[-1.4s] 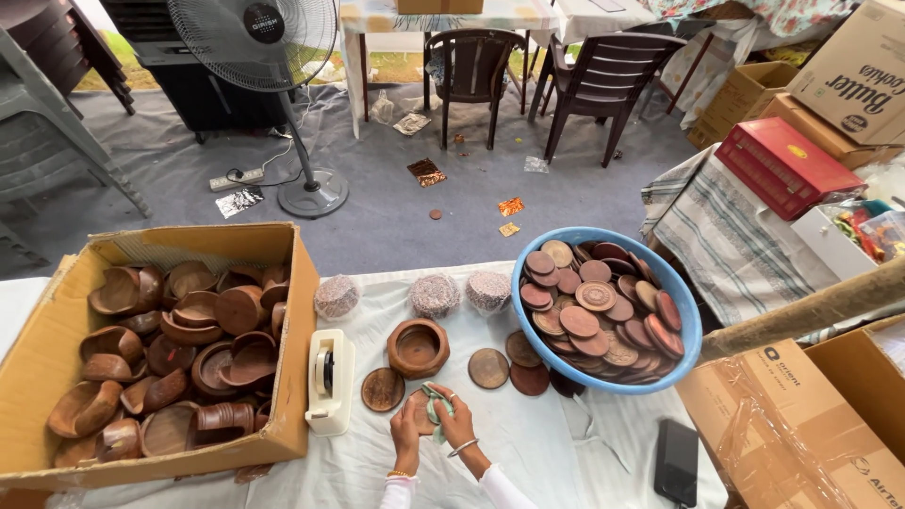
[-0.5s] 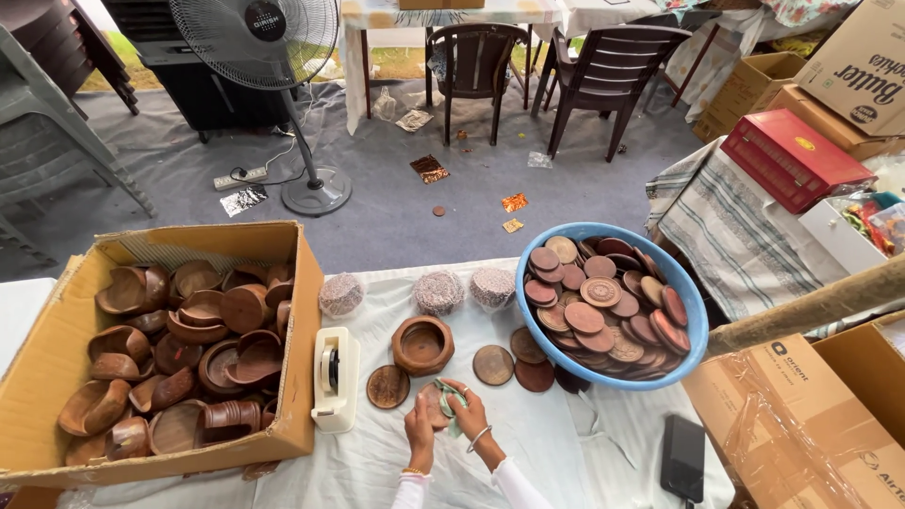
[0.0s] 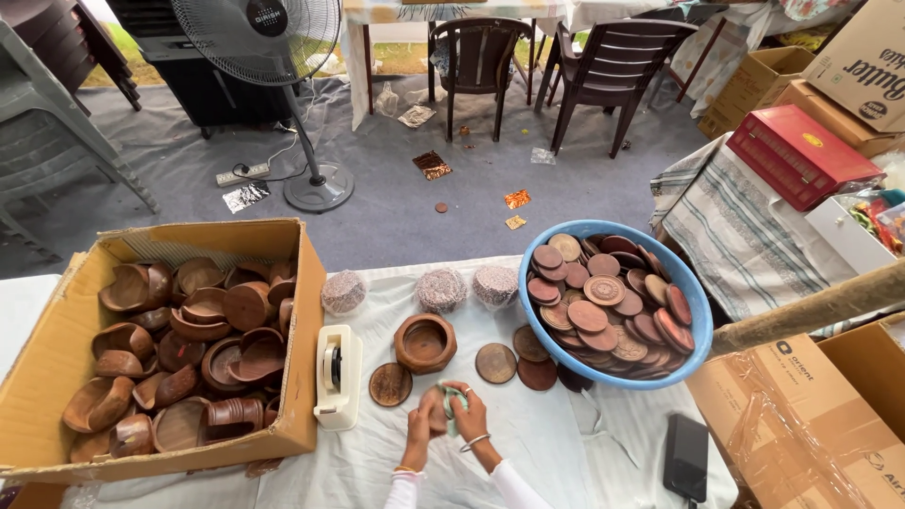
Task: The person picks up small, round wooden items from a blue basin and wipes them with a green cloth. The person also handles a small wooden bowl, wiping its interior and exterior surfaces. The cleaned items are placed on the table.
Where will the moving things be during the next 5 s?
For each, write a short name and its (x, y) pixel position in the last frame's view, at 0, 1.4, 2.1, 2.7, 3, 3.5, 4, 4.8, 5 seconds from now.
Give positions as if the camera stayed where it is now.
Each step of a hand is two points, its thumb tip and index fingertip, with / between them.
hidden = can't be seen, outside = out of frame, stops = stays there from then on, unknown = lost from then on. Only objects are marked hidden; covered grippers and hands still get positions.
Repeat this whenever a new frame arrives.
round wooden coaster: (436, 409) (449, 433) (454, 426) (448, 426) (443, 423) (456, 442) (441, 429) (434, 415) (430, 404)
green cloth: (454, 402) (460, 422) (463, 415) (459, 414) (456, 414) (463, 428) (451, 416) (450, 411) (448, 405)
left hand: (427, 396)/(441, 402) (436, 408)/(446, 416) (442, 406)/(450, 416) (437, 403)/(446, 415) (437, 401)/(447, 414) (447, 423)/(456, 436) (431, 408)/(444, 411) (424, 398)/(438, 409) (422, 395)/(433, 406)
right hand: (453, 399)/(444, 386) (458, 406)/(446, 403) (461, 402)/(451, 401) (456, 397)/(446, 394) (452, 404)/(442, 401) (455, 417)/(446, 419) (452, 403)/(442, 400) (447, 398)/(438, 395) (452, 397)/(443, 388)

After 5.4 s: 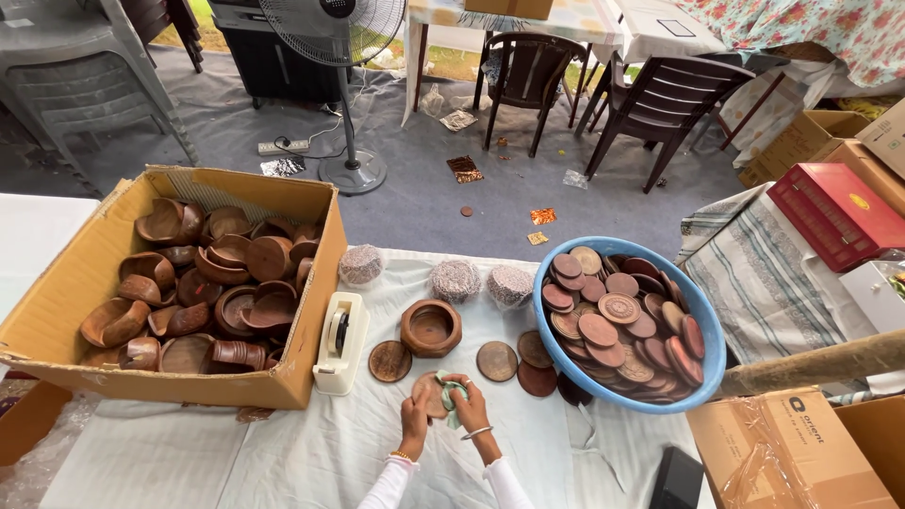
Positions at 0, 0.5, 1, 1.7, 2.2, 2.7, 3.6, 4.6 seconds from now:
round wooden coaster: (433, 394) (437, 396) (432, 404) (431, 399) (445, 420) (434, 405) (447, 419) (444, 418)
left hand: (431, 386)/(439, 398) (441, 390)/(448, 401) (433, 390)/(442, 400) (431, 389)/(442, 398) (435, 397)/(444, 404) (430, 394)/(443, 399) (438, 400)/(447, 413) (437, 402)/(447, 417)

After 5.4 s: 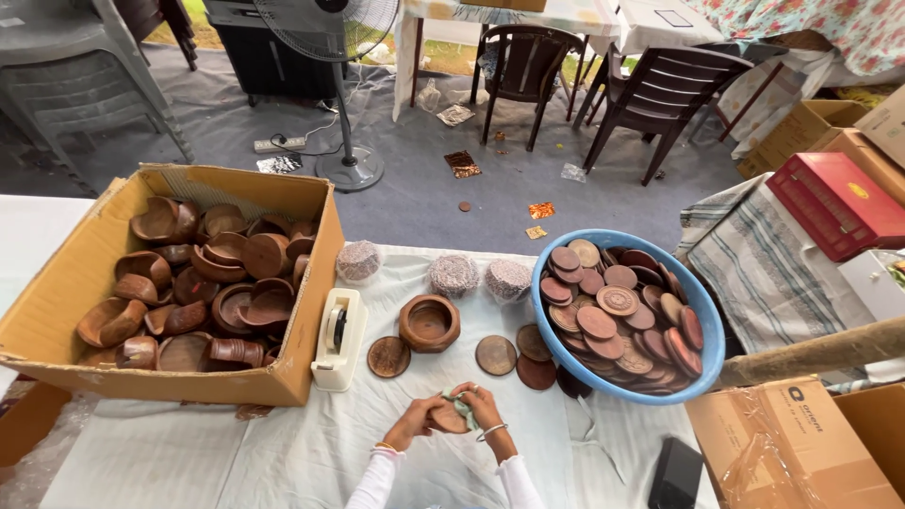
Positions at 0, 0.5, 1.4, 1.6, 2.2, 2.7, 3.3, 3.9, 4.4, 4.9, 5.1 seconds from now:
round wooden coaster: (448, 417) (454, 417) (441, 379) (446, 383) (452, 386) (437, 374) (443, 381) (448, 382) (444, 408) (442, 405) (439, 377)
green cloth: (462, 409) (466, 409) (466, 395) (470, 391) (478, 386) (456, 389) (466, 383) (464, 402) (459, 401) (458, 400) (452, 403)
left hand: (439, 394)/(445, 405) (445, 398)/(452, 412) (437, 378)/(449, 388) (441, 383)/(452, 392) (453, 388)/(459, 397) (436, 374)/(446, 390) (443, 383)/(450, 394) (449, 378)/(452, 395) (444, 378)/(435, 392) (446, 379)/(439, 394) (433, 357)/(434, 374)
right hand: (461, 394)/(452, 391) (467, 393)/(458, 388) (465, 388)/(457, 373) (474, 389)/(465, 371) (471, 373)/(466, 357) (448, 384)/(459, 358) (465, 379)/(475, 353) (471, 375)/(466, 364) (456, 379)/(449, 376) (453, 379)/(452, 372) (457, 375)/(454, 369)

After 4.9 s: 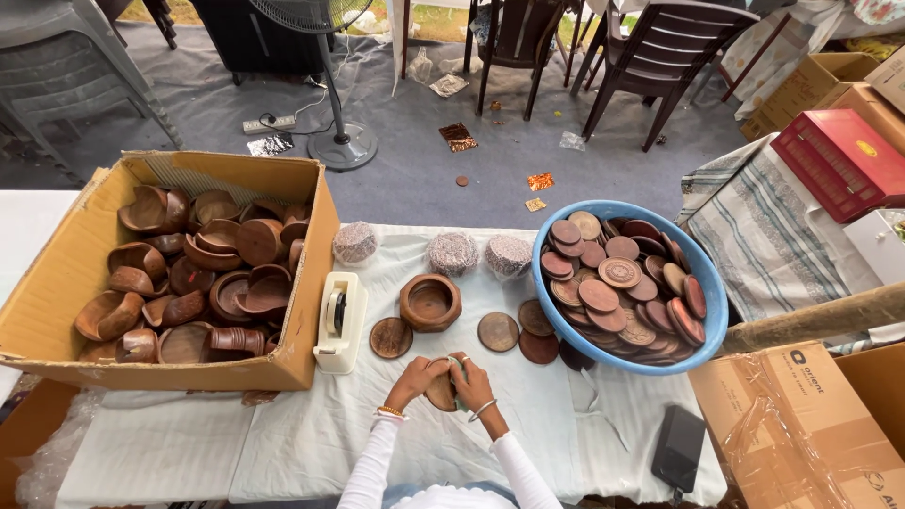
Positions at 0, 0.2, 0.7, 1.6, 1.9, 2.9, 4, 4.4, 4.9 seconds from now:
round wooden coaster: (443, 387) (438, 359) (446, 389) (446, 391) (448, 379) stops
green cloth: (458, 382) (453, 385) (453, 364) (441, 374) (455, 377) (456, 369) (449, 362) (442, 389) (446, 362)
left hand: (446, 361)/(439, 376) (431, 341)/(433, 356) (444, 362)/(437, 377) (433, 372)/(453, 377) (435, 375)/(448, 374) (435, 374)/(447, 374) (431, 372)/(443, 373) (420, 369)/(443, 378) (425, 367)/(441, 373)
right hand: (453, 361)/(451, 354) (456, 357)/(453, 351) (454, 363)/(449, 354) (446, 390)/(441, 367) (467, 394)/(453, 374) (461, 371)/(450, 354) (453, 363)/(449, 349) (437, 386)/(429, 375) (448, 365)/(448, 347)

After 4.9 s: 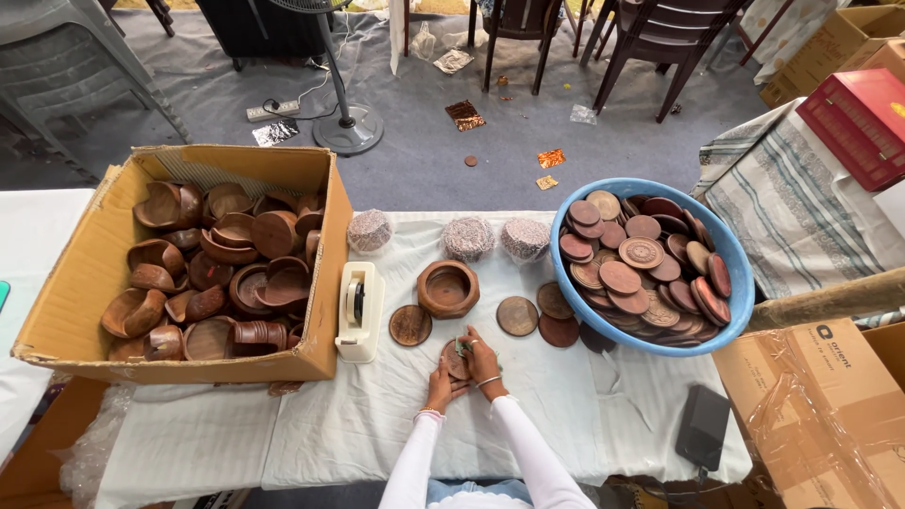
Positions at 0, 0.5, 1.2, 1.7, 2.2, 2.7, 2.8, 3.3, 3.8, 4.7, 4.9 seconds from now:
green cloth: (462, 348) (466, 362) (475, 353) (473, 359) (472, 356) (474, 361) (475, 353) (453, 366) (473, 351) (473, 348) (463, 340)
right hand: (464, 351)/(464, 333) (471, 372)/(455, 357) (474, 363)/(461, 346) (474, 365)/(463, 348) (473, 361)/(463, 346) (477, 368)/(467, 354) (478, 358)/(469, 345) (455, 366)/(442, 350) (475, 354)/(465, 341) (477, 352)/(465, 340) (468, 343)/(457, 331)

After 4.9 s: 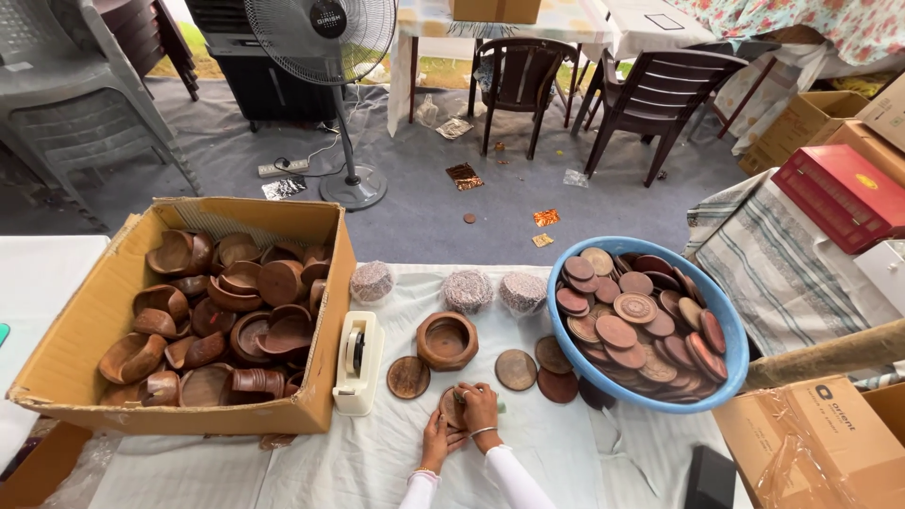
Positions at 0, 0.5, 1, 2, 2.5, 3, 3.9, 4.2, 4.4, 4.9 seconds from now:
round wooden coaster: (457, 407) (459, 406) (454, 408) (456, 410) (459, 409) (459, 407) (452, 410) (454, 402) (450, 388) (446, 400)
green cloth: (461, 396) (458, 426) (493, 407) (463, 406) (473, 408) (455, 431) (451, 390) (462, 378) (479, 389) (459, 394)
left hand: (443, 409)/(445, 399) (443, 407)/(446, 403) (448, 410)/(446, 400) (440, 410)/(444, 400) (438, 411)/(450, 408) (442, 408)/(448, 408) (448, 402)/(449, 397) (444, 400)/(446, 392) (437, 389)/(438, 381) (438, 390)/(437, 381)
right hand: (465, 399)/(455, 386) (467, 431)/(452, 416) (457, 402)/(453, 387) (452, 406)/(445, 392) (480, 412)/(469, 399) (464, 434)/(451, 415) (454, 402)/(443, 381) (471, 388)/(467, 372) (478, 390)/(480, 377) (470, 402)/(465, 375)

